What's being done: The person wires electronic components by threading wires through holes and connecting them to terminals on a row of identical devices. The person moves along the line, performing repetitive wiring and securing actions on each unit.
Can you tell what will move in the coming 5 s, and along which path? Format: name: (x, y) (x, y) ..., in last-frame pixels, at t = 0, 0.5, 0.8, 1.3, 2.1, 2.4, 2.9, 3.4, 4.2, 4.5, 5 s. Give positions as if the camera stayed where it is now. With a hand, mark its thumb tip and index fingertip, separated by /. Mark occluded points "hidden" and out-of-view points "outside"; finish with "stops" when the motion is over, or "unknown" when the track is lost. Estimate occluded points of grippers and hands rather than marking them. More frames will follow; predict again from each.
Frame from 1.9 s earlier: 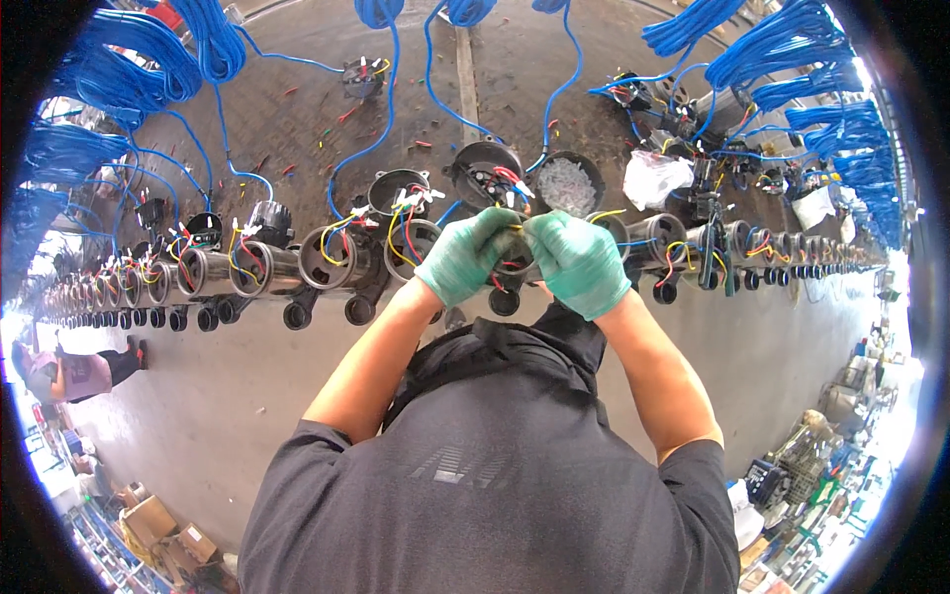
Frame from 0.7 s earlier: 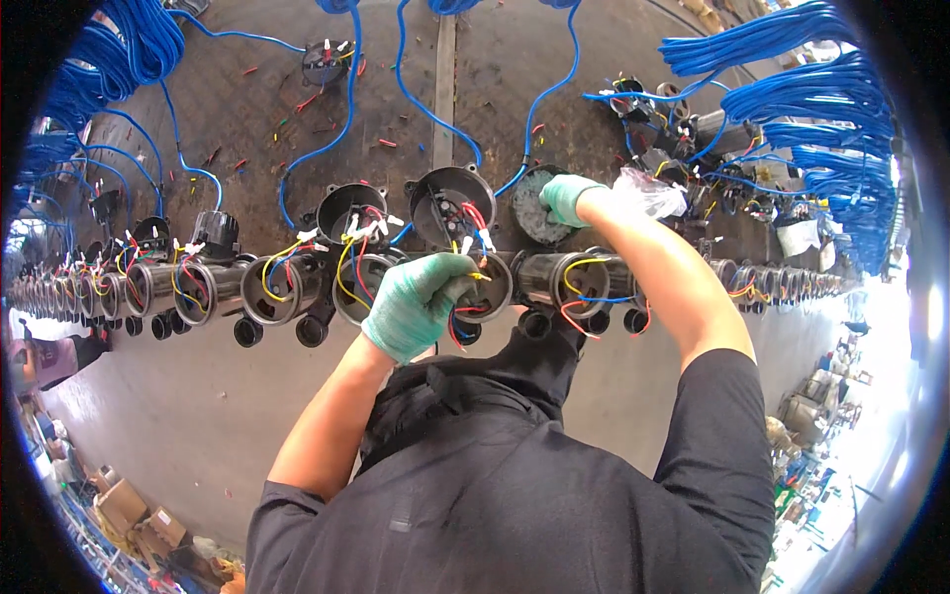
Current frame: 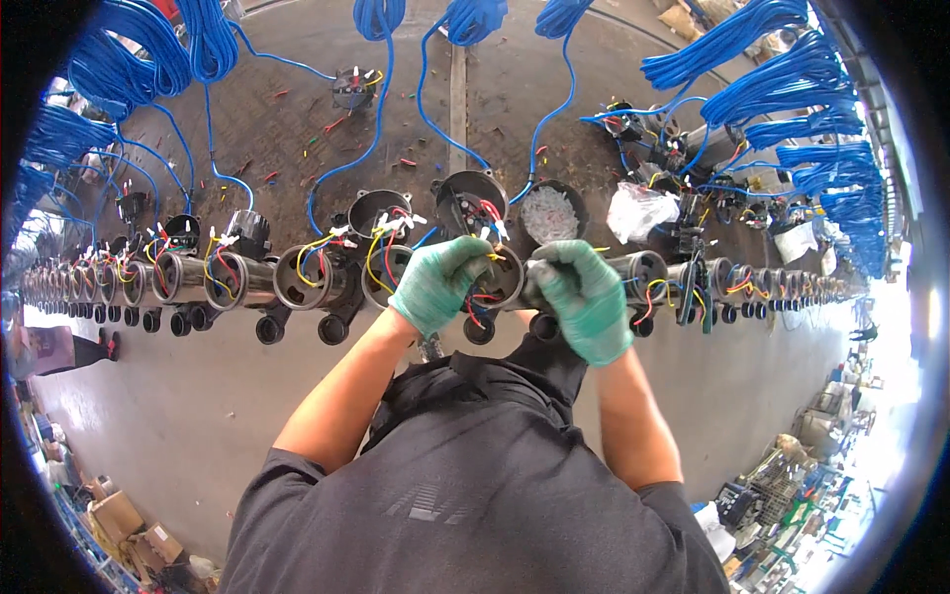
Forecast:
black crimping pliers: (693, 282) (693, 282) (693, 282) (694, 278) (527, 283) (519, 283) (517, 283) (508, 283) (651, 255) (657, 271) (657, 271)
translucent white crimp cap: hidden (503, 260) (496, 257) (487, 258) (492, 256) (492, 256) (493, 257) (495, 262) (499, 270) (503, 276) (485, 272)
left hand: (485, 260)/(488, 249) (485, 263)/(490, 250) (482, 270)/(490, 258) (480, 261)/(484, 254) (481, 261)/(486, 251) (478, 260)/(486, 249) (480, 261)/(486, 249) (476, 268)/(485, 255) (485, 273)/(494, 261) (485, 281)/(495, 269) (490, 283)/(491, 268)
right hand: (535, 271)/(538, 257) (509, 273)/(512, 258) (498, 264)/(506, 264) (691, 270)/(717, 253) (537, 321)/(544, 257) (526, 322)/(530, 255) (529, 318)/(527, 255) (518, 319)/(521, 262) (639, 264)/(663, 239) (597, 254)/(602, 249) (539, 242)/(538, 247)

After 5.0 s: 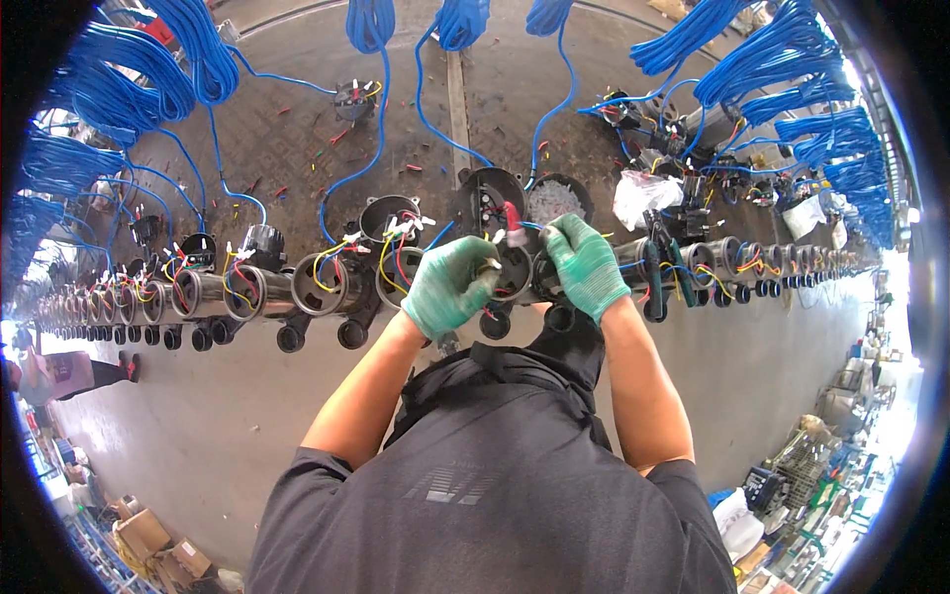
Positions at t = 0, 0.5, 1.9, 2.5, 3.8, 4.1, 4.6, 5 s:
thin blue wire pair: (441, 235) hidden (512, 242) hidden (508, 246) (513, 255) stops
left hand: (500, 277)/(500, 262) (496, 254)/(498, 210) (491, 248)/(502, 238) (492, 246)/(504, 236) (494, 251)/(503, 241) (496, 256)/(505, 246) (501, 268)/(507, 255) (498, 266)/(508, 255)
right hand: (545, 234)/(544, 239) (513, 259)/(515, 253) (530, 260)/(527, 224) (518, 241)/(534, 233) (527, 260)/(524, 249) (527, 262)/(528, 250) (518, 266)/(521, 259) (522, 265)/(515, 277)

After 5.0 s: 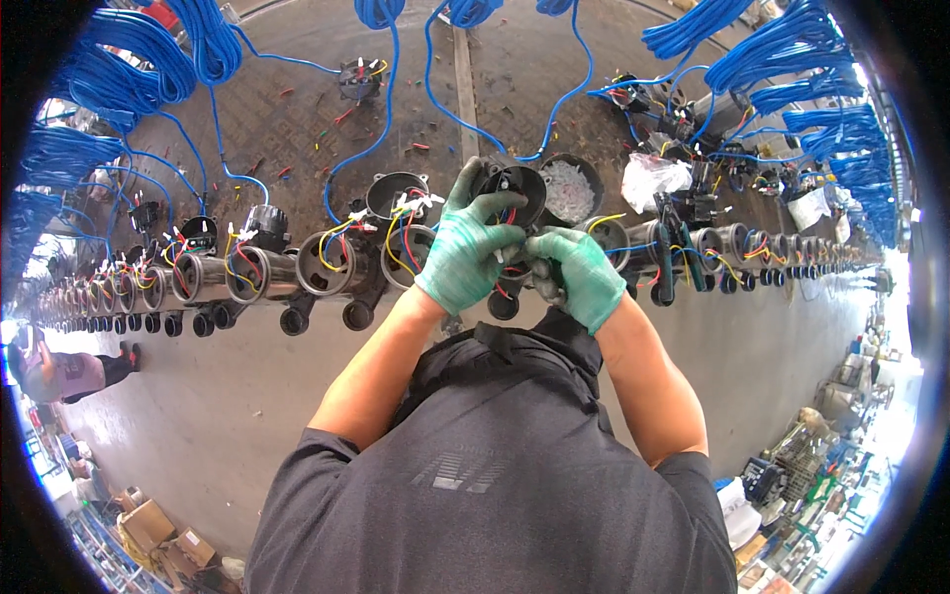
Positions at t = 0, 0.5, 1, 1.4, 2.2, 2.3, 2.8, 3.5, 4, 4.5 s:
translucent white crimp cap: (499, 255) (495, 252) (495, 251) (494, 252) (491, 255) (487, 254) (477, 252) (484, 257) stops
right hand: (534, 243)/(527, 256) (533, 245)/(533, 243) (538, 254)/(533, 240) (551, 233)/(548, 223) (576, 295)/(587, 288) (589, 370)/(606, 361) (518, 415)/(531, 404) (587, 189)/(574, 185) (578, 201)/(570, 194) (579, 195)/(570, 188)

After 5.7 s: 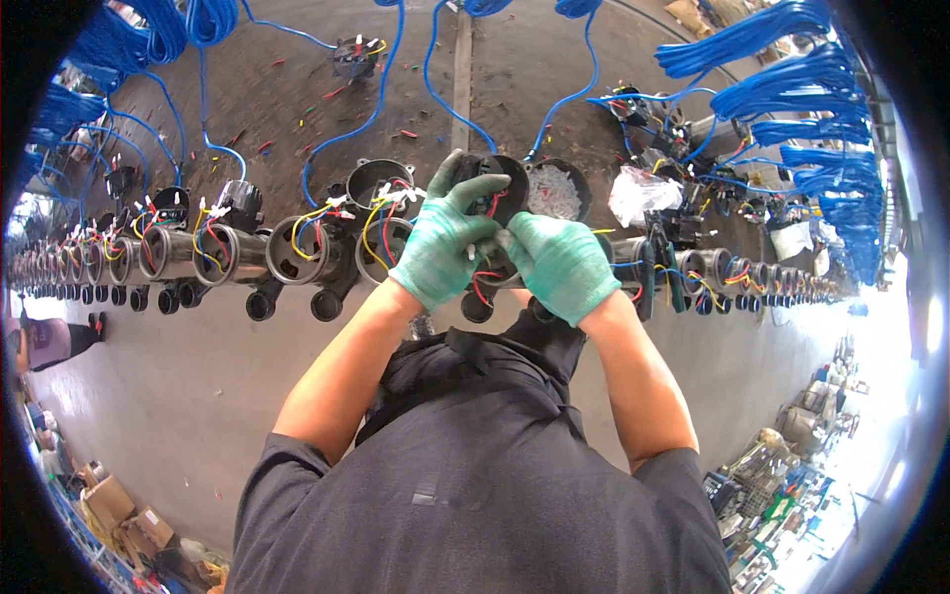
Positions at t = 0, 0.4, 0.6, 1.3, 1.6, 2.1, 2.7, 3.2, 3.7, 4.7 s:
black crimping pliers: (659, 252) (662, 244) (653, 254) (535, 262) (525, 257) (524, 253) (657, 241) (662, 257) stops
left hand: (485, 242)/(495, 235) (488, 240)/(496, 231) (489, 240)/(496, 230) (488, 240)/(497, 229) (484, 240)/(496, 228) (487, 238)/(495, 225) (496, 255)/(493, 244) (480, 247)/(491, 226) (473, 235)/(496, 193) (489, 230)/(500, 205)
right hand: (504, 237)/(523, 239) (652, 239)/(673, 209) (634, 284)/(665, 228) (538, 300)/(544, 228) (528, 294)/(537, 228) (528, 291)/(526, 217) (641, 246)/(664, 222) (518, 238)/(515, 215) (507, 232)/(503, 215) (495, 223)/(513, 218)

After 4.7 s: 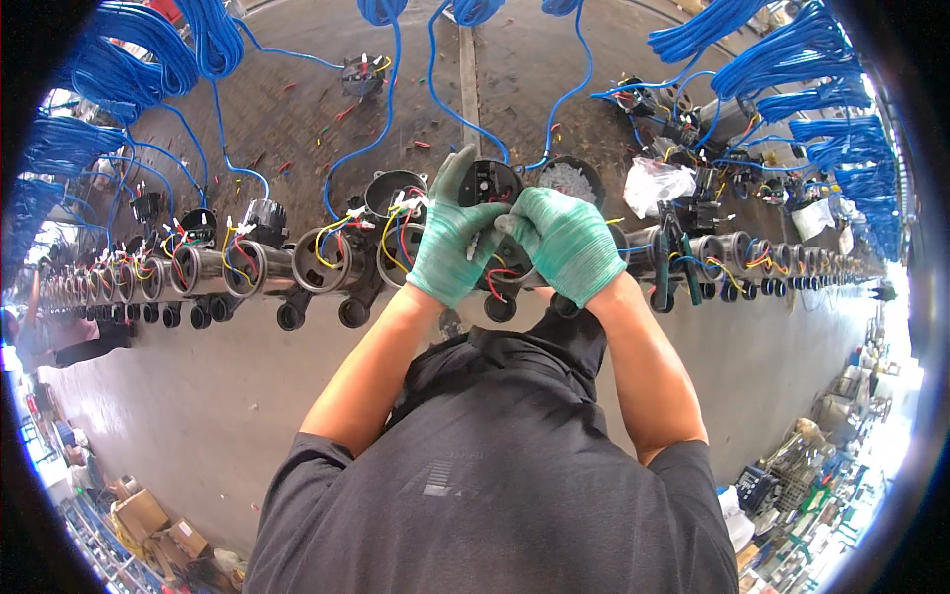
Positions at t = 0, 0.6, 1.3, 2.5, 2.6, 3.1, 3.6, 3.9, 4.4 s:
round black end cover with blue cable: (488, 190) (492, 189) (502, 199) stops
red wire: (491, 278) (494, 275) (533, 255) (522, 238) (523, 239) (526, 239) (521, 237) (515, 246) (519, 237)
left hand: (501, 230)/(509, 204) (500, 224)/(505, 208) (506, 237)/(515, 226) (502, 244)/(516, 227) (502, 245)/(517, 227) (509, 250)/(519, 234) (504, 241)/(517, 227) stops
right hand: (504, 222)/(522, 216) (509, 310)/(507, 286) (548, 261)/(551, 254) (537, 244)/(536, 232) (537, 245)/(537, 235) (534, 241)/(534, 245) (531, 256)/(527, 218) (530, 248)/(530, 240) (542, 251)/(530, 227)

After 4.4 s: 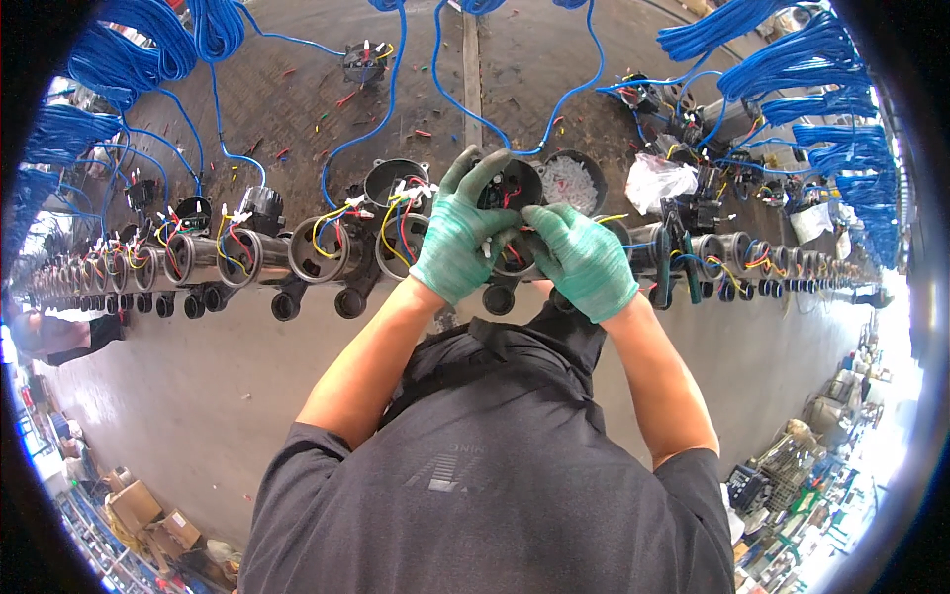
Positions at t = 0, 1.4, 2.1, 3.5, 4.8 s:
right hand: (545, 245)/(534, 220) (538, 229)/(531, 239) (537, 236)/(539, 226) (592, 165)/(586, 154) (659, 240)/(682, 207)

